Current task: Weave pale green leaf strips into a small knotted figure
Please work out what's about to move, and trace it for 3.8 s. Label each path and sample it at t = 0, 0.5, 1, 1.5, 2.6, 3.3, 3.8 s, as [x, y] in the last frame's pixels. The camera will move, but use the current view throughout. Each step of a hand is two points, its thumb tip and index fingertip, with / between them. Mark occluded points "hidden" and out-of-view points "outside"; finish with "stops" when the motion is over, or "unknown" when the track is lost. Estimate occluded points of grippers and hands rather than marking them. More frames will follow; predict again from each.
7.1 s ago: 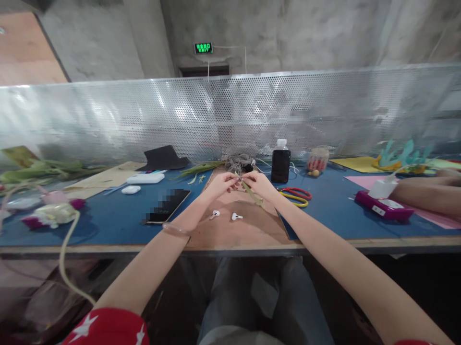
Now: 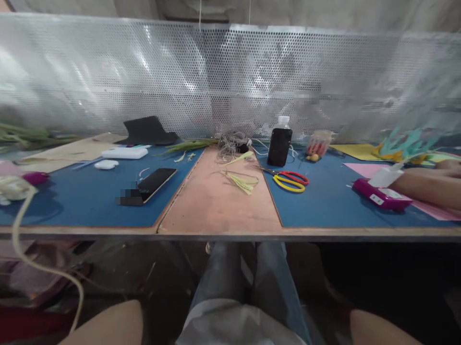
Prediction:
pale green woven leaf strips: [235, 176] [235, 176] [235, 176] [230, 167] [236, 171] [234, 167] [234, 168]

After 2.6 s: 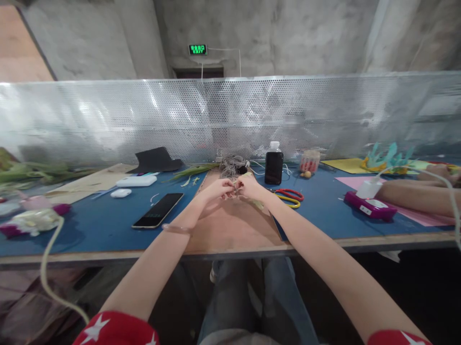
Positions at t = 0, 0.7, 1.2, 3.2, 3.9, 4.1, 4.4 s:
right hand: [234, 188]/[235, 184] [235, 196]/[236, 194] [235, 196]/[236, 194] [234, 188]/[235, 187] [239, 185]/[239, 184] [239, 184]/[240, 181] [237, 189]/[239, 188]

